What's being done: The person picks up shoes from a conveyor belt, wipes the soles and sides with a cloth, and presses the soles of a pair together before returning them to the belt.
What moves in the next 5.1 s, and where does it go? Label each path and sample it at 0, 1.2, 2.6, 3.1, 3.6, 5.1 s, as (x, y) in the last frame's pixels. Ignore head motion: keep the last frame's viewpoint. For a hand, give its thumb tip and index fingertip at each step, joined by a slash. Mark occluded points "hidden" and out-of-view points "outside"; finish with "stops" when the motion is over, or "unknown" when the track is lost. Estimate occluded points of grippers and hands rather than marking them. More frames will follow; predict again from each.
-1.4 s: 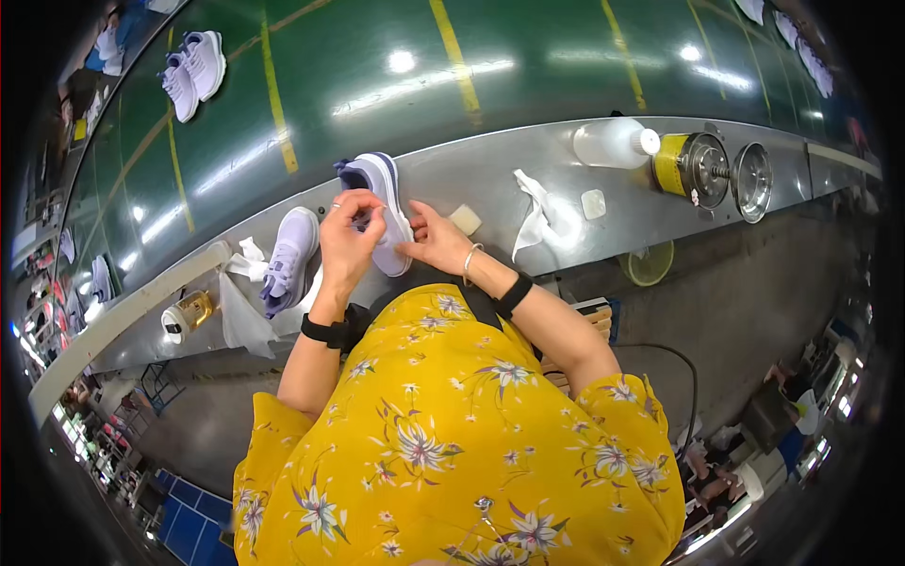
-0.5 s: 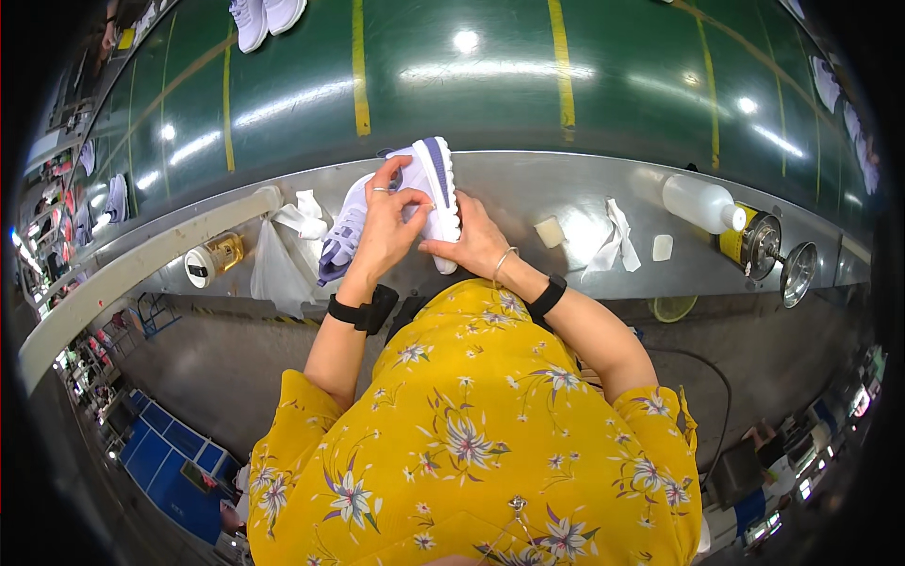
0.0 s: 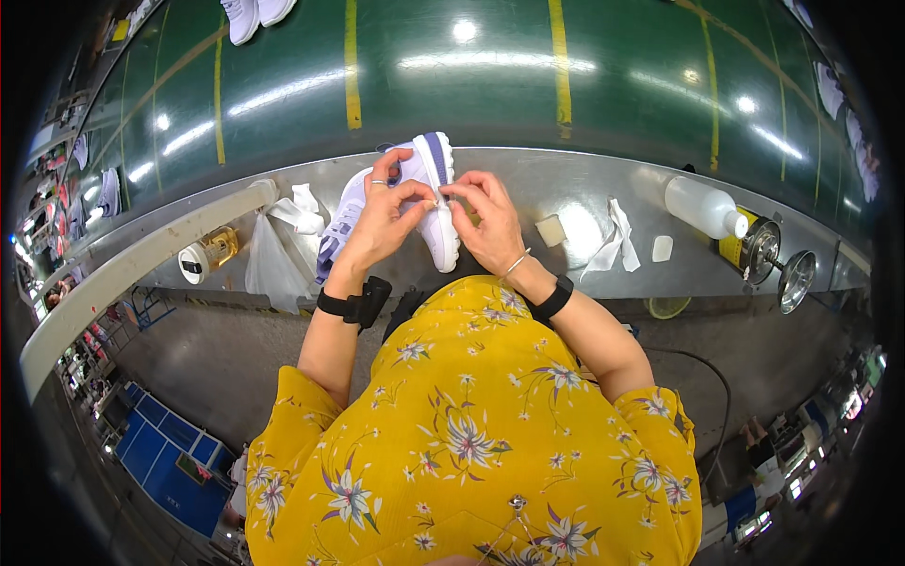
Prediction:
lavender sneaker: (431, 198) (436, 203) (443, 206) (442, 204) (458, 201) (409, 44)
lavender sneaker: (344, 224) (344, 224) (344, 224) (344, 224) (344, 224) (373, 210)
left hand: (424, 211)/(429, 201) (436, 195)/(423, 162) (436, 171)/(425, 156) (428, 186)/(416, 170) (441, 189)/(433, 173) (337, 251)/(338, 217)
right hand: (453, 210)/(447, 191) (454, 175)/(454, 165) (443, 168)/(449, 132) (457, 161)/(453, 142) (486, 181)/(477, 186) (416, 15)/(401, 29)

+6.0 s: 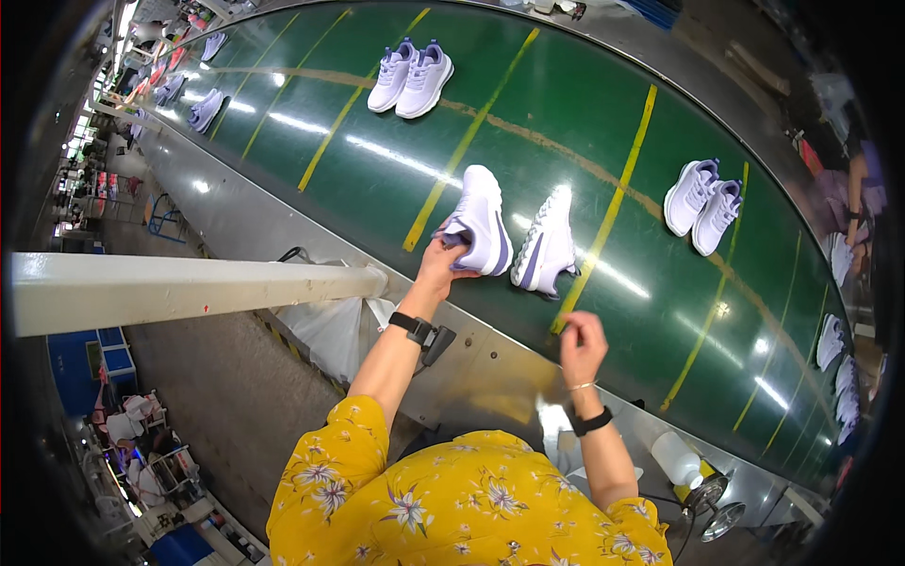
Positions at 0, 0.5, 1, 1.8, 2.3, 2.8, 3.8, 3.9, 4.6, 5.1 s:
lavender sneaker: (479, 219) (459, 266) (515, 381) (515, 422) (480, 234) (489, 213) (481, 219) stops
lavender sneaker: (715, 216) (715, 216) (715, 216) (715, 216) (715, 216) (715, 216) (710, 218) (710, 218) (563, 380) (549, 360)
lavender sneaker: (690, 197) (690, 197) (690, 197) (690, 197) (690, 197) (690, 197) (683, 199) (683, 199) (582, 411) (583, 396)
left hand: (469, 244)/(462, 221) (444, 304)/(450, 268) (457, 376)/(482, 376) (468, 413)/(482, 412) (447, 257)/(449, 234) (460, 223)/(453, 209) (538, 384)/(539, 380) (539, 383)/(540, 380) (551, 373)/(546, 350) (545, 378)/(535, 338)
right hand: (573, 323)/(567, 315) (506, 379)/(505, 398) (608, 388)/(555, 359) (582, 436)/(553, 403) (549, 411)/(543, 402) (552, 403)/(549, 393) (687, 191)/(717, 179) (686, 196)/(716, 183) (598, 418)/(590, 417) (575, 426)/(603, 396)

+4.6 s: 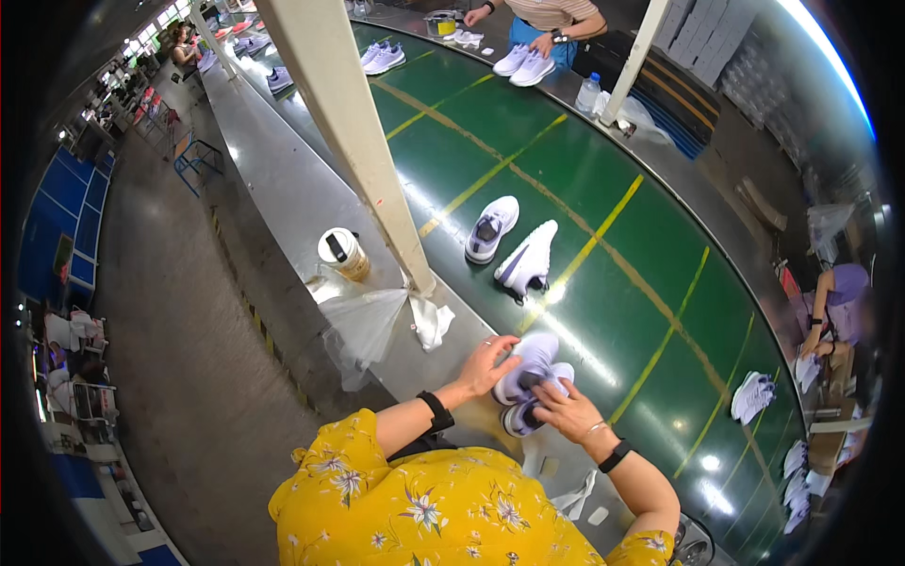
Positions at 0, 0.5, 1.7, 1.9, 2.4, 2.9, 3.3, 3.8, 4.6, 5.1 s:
lavender sneaker: (526, 365) (516, 357) (537, 407) (537, 406) (534, 404) (487, 371) stops
lavender sneaker: (537, 402) (540, 402) (588, 431) (588, 433) (582, 432) (544, 421) (569, 435) (567, 430) (566, 421) (566, 419)
beige rubber cleaning block: hidden hidden hidden hidden hidden hidden (562, 474) (574, 445) (568, 437) (548, 453)
left hand: (516, 361)/(515, 342) (507, 378)/(507, 338) (501, 428)/(528, 400) (504, 426)/(527, 400) (502, 424)/(526, 405) (463, 389)/(481, 355) (538, 415)/(561, 398) (553, 411)/(567, 396) (556, 415)/(570, 401) (555, 417)/(570, 403)
right hand: (550, 414)/(543, 411) (526, 430)/(555, 407) (571, 460)/(566, 435) (569, 462)/(564, 443) (567, 456)/(559, 437) (539, 451)/(530, 459) (553, 474)/(575, 467) (568, 440)/(577, 439) (558, 433)/(568, 438) (543, 446)/(550, 451)

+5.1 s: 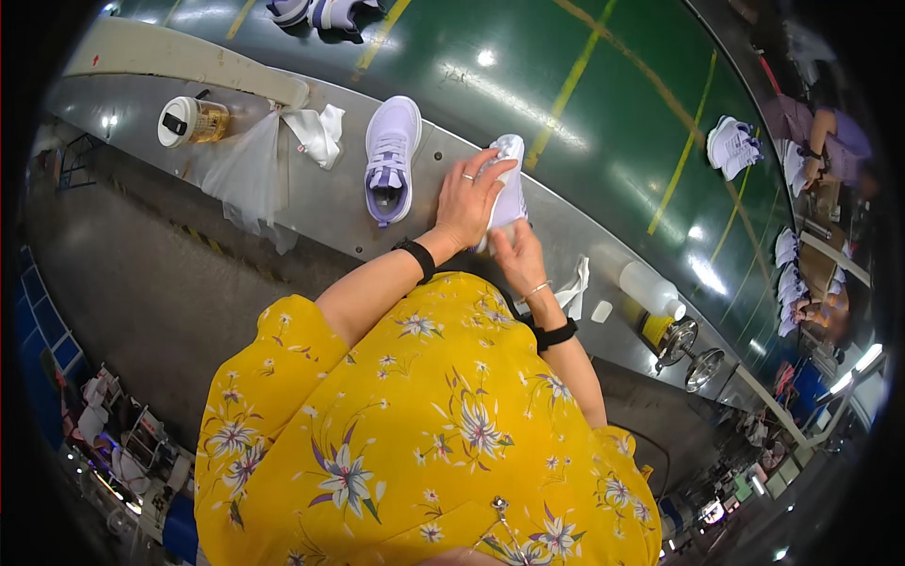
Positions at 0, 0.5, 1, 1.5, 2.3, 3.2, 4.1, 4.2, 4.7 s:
lavender sneaker: (392, 158) (392, 158) (392, 158) (392, 158) (392, 158) (392, 158) (396, 156) (394, 156) (443, 152)
lavender sneaker: (505, 187) (503, 194) (505, 190) (500, 192) (501, 194) (503, 193) (446, 171) (444, 170) (494, 160)
beige rubber cleaning block: (505, 233) (529, 204) (517, 223) (530, 205) (521, 215) (518, 237) (539, 253) stops
left hand: (496, 187)/(511, 164) (498, 185)/(512, 163) (500, 186)/(514, 164) (500, 183)/(513, 161) (501, 186)/(514, 165) (495, 182)/(511, 162) (383, 196)/(366, 157) (385, 194)/(368, 156) (427, 199)/(427, 145)
right hand: (495, 226)/(508, 231) (516, 201)/(525, 211) (508, 211)/(523, 217) (511, 199)/(522, 210) (510, 200)/(522, 209) (519, 225)/(520, 227) (447, 210)/(470, 166) (447, 203)/(475, 159) (491, 209)/(522, 158)

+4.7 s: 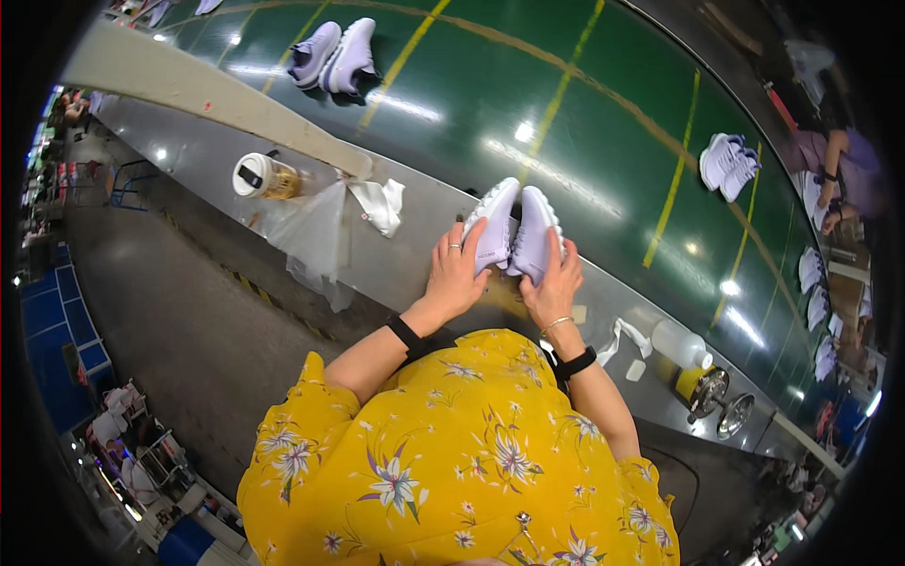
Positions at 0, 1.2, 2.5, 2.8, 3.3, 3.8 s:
lavender sneaker: (491, 226) (482, 237) (500, 260) stops
lavender sneaker: (534, 233) (538, 250) (561, 271) (563, 271) (557, 268) (556, 268)
left hand: (477, 268)/(478, 220) (451, 228)/(462, 224) (478, 252)/(491, 229) (483, 251)/(496, 232) unknown
right hand: (532, 277)/(558, 231) (563, 264)/(557, 241) (584, 284)/(573, 250) (590, 274)/(572, 249) (576, 259)/(549, 249) (574, 259)/(544, 252)

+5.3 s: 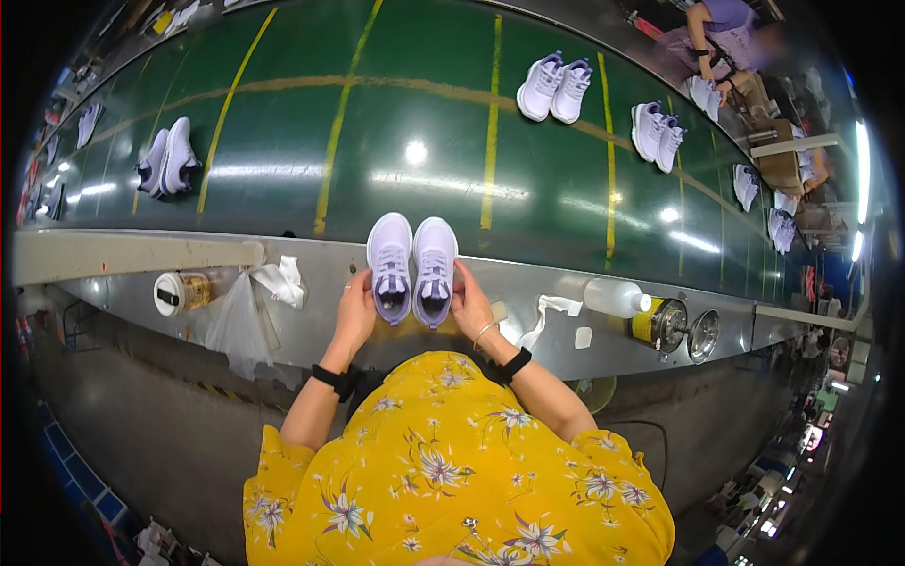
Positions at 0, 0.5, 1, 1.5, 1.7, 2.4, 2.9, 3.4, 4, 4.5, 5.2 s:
lavender sneaker: (390, 265) (396, 255) (390, 151) (384, 121) (381, 125) (383, 124) (384, 147) stops
lavender sneaker: (434, 269) (438, 266) (437, 168) (421, 131) (419, 134) (422, 135) (423, 147) stops
lavender sneaker: (570, 91) (570, 91) (570, 91) (570, 91) (581, 69) (563, 83) (442, 262) (442, 269) (445, 272) (437, 278) (437, 278)
lavender sneaker: (539, 86) (539, 86) (539, 86) (539, 86) (545, 75) (525, 95) (470, 291) (462, 301) (462, 301) (475, 296) (536, 300)
white wiping cloth: (552, 310) (552, 310) (552, 310) (552, 310) (552, 310) (552, 310) (552, 310) (552, 310) (570, 327) (584, 333) (671, 304)
left hand: (369, 290)/(368, 269) (427, 333)/(431, 307) (419, 229)/(408, 206) (407, 190)/(396, 172) (402, 194)/(390, 177) (399, 189)/(389, 171) (376, 226)/(376, 217) (410, 261)/(411, 254) (432, 293)/(431, 268) (480, 317)/(480, 278) (525, 326)/(540, 291)
right hand: (456, 295)/(458, 259) (457, 295)/(460, 266) (457, 288)/(453, 278) (506, 163)/(521, 137) (524, 98)/(553, 67) (515, 110)/(524, 91) (442, 307)/(440, 304) (535, 320)/(542, 306) (561, 305)/(570, 295) (580, 300)/(583, 294) (662, 305)/(667, 297)

